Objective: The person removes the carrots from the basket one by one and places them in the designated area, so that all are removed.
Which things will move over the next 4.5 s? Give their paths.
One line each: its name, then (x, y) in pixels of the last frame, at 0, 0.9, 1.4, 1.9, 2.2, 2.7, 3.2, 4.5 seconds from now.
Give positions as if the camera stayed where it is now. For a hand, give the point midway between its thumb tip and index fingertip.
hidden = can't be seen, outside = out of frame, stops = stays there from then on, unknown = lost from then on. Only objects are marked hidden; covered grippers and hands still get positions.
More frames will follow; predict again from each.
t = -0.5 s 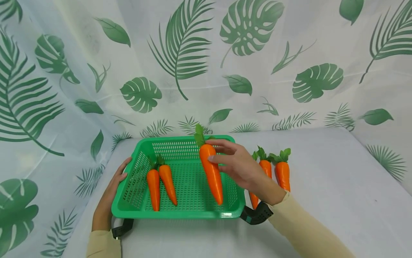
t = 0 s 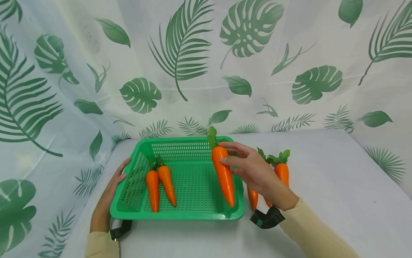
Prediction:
orange toy carrot with green leaves: (223, 173) (256, 175) (268, 178) (277, 179) (282, 180) (292, 178) (298, 179) (296, 182)
right hand: (227, 152) (259, 154) (272, 157) (279, 158) (285, 158) (295, 158) (302, 159) (302, 166)

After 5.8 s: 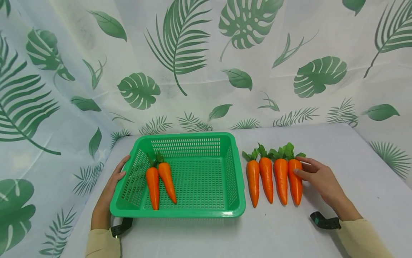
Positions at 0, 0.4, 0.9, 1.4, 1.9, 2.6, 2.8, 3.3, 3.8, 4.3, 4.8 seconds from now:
right hand: (301, 163) (303, 162) (309, 161) (317, 158) (312, 150) (282, 140) (274, 137) (255, 132) (241, 129) (224, 129) (208, 134)

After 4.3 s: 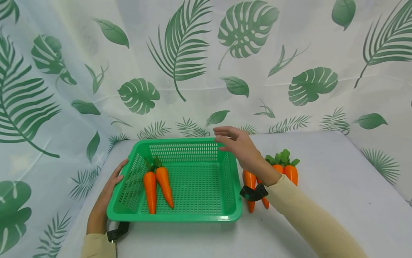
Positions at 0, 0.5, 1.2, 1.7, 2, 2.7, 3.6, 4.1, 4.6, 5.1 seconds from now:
right hand: (222, 134) (206, 138) (188, 150) (182, 153) (179, 154) (175, 162) (169, 170) (165, 171) (162, 172) (162, 171)

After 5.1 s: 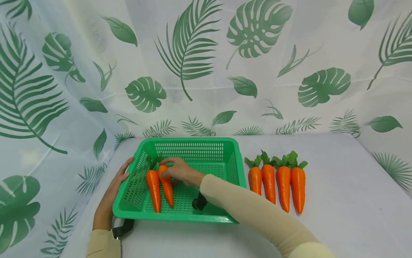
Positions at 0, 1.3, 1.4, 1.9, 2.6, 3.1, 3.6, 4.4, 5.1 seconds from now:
orange toy carrot with green leaves: (166, 183) (165, 179) (165, 177) (166, 173) (169, 171) (173, 167) (182, 163) (201, 161) (228, 166)
right hand: (167, 170) (167, 165) (168, 164) (169, 158) (172, 155) (176, 150) (184, 146) (204, 143) (231, 147)

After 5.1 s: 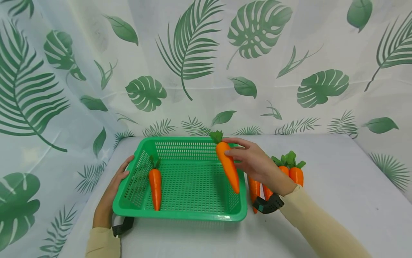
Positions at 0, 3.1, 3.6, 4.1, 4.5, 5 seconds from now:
orange toy carrot with green leaves: (228, 165) (279, 181) (289, 183) (297, 183) (301, 184) (308, 185)
right hand: (230, 146) (283, 159) (292, 160) (301, 163) (305, 164) (313, 165)

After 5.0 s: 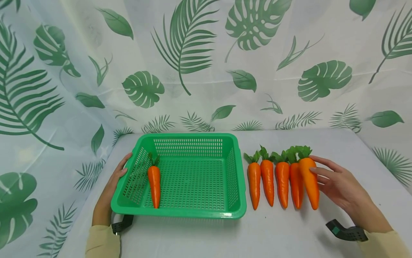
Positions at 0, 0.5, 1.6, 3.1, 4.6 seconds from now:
right hand: (315, 161) (320, 163) (320, 166) (336, 158) (299, 132)

